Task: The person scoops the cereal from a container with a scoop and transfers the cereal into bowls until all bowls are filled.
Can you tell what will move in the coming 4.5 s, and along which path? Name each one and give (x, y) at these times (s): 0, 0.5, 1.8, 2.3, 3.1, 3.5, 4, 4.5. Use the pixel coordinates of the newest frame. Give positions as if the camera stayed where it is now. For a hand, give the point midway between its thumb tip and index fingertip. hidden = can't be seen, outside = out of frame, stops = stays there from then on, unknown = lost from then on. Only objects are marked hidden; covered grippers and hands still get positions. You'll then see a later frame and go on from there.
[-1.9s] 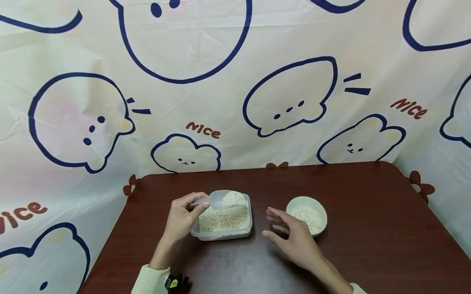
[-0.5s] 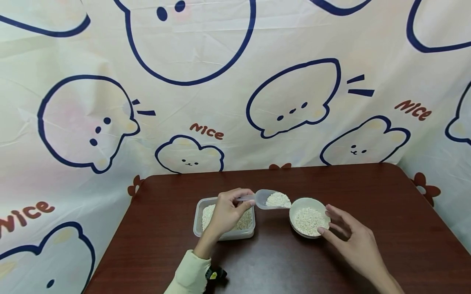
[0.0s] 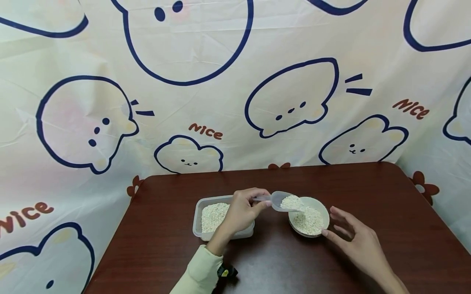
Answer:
translucent plastic scoop: (282, 202) (290, 205) (290, 200) (288, 200) (288, 200) (266, 191) (233, 191) (216, 197)
left hand: (267, 201) (278, 202) (278, 198) (276, 198) (275, 198) (252, 190) (217, 193) (200, 200)
right hand: (321, 219) (318, 221) (317, 222) (318, 223) (319, 222) (319, 216) (301, 214) (278, 219)

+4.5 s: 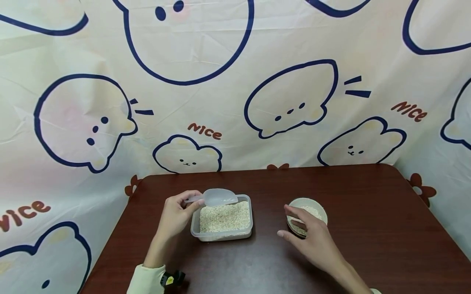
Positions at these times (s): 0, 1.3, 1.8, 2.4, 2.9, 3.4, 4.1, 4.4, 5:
translucent plastic scoop: (215, 197) (205, 208) (216, 210) (225, 211) (229, 211) (227, 211) (211, 207) (210, 204) (223, 198)
left hand: (198, 200) (192, 208) (204, 211) (213, 211) (219, 212) (215, 211) (196, 209) (194, 207) (208, 201)
right hand: (276, 220) (245, 224) (243, 222) (242, 221) (242, 221) (242, 221) (244, 221) (247, 219) (262, 219)

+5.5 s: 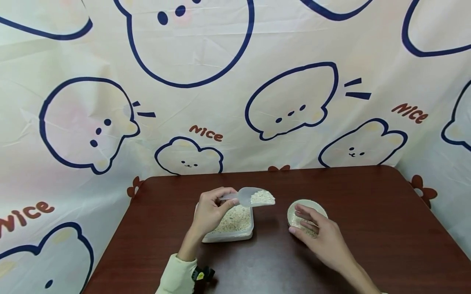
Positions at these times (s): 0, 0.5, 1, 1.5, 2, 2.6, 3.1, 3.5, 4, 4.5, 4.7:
translucent plastic scoop: (250, 197) (268, 199) (283, 204) (285, 207) (286, 203) (280, 199) (256, 193) (239, 194) (220, 197) (205, 201) (201, 203)
left hand: (234, 198) (253, 199) (269, 202) (274, 203) (274, 199) (265, 198) (241, 194) (223, 194) (206, 199) (189, 204) (185, 206)
right hand: (287, 218) (311, 216) (319, 219) (317, 224) (317, 224) (317, 224) (314, 215) (301, 212) (281, 212) (260, 215) (254, 217)

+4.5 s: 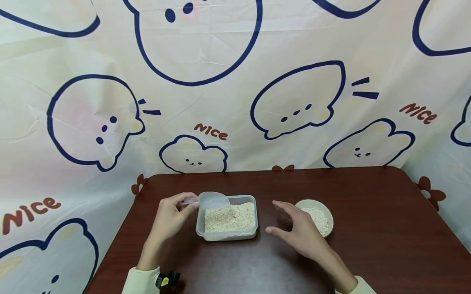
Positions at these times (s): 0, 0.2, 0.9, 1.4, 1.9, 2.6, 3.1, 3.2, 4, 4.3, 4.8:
translucent plastic scoop: (210, 200) (205, 202) (203, 205) (206, 205) (217, 209) (235, 210) (235, 210) (233, 209) (223, 205) stops
left hand: (194, 202) (190, 204) (189, 206) (193, 205) (207, 209) (226, 210) (223, 210) (222, 209) (208, 205) stops
right hand: (264, 215) (258, 216) (251, 219) (247, 220) (246, 220) (247, 220) (247, 220) (247, 220) (247, 220) (249, 219) (255, 219)

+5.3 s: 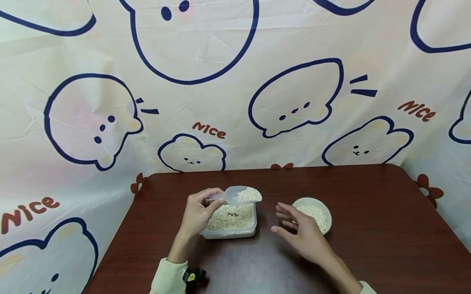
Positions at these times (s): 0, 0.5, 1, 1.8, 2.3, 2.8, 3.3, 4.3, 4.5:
translucent plastic scoop: (237, 195) (258, 196) (273, 195) (289, 201) (295, 202) (292, 199) (292, 196) (266, 188) (256, 188)
left hand: (220, 198) (241, 198) (256, 196) (276, 201) (280, 198) (279, 195) (279, 193) (249, 189) (238, 189)
right hand: (269, 215) (285, 212) (313, 213) (321, 221) (320, 223) (319, 223) (319, 223) (322, 216) (320, 214)

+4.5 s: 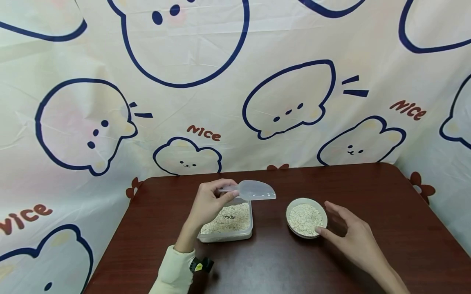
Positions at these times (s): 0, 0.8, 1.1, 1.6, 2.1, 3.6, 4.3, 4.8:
translucent plastic scoop: (251, 189) (214, 199) (209, 202) (200, 207) (199, 214) (227, 222) (225, 220) (219, 215)
left hand: (234, 191) (197, 201) (192, 204) (184, 208) (185, 214) (219, 222) (215, 220) (206, 216)
right hand: (315, 214) (287, 216) (275, 217) (257, 222) (247, 225) stops

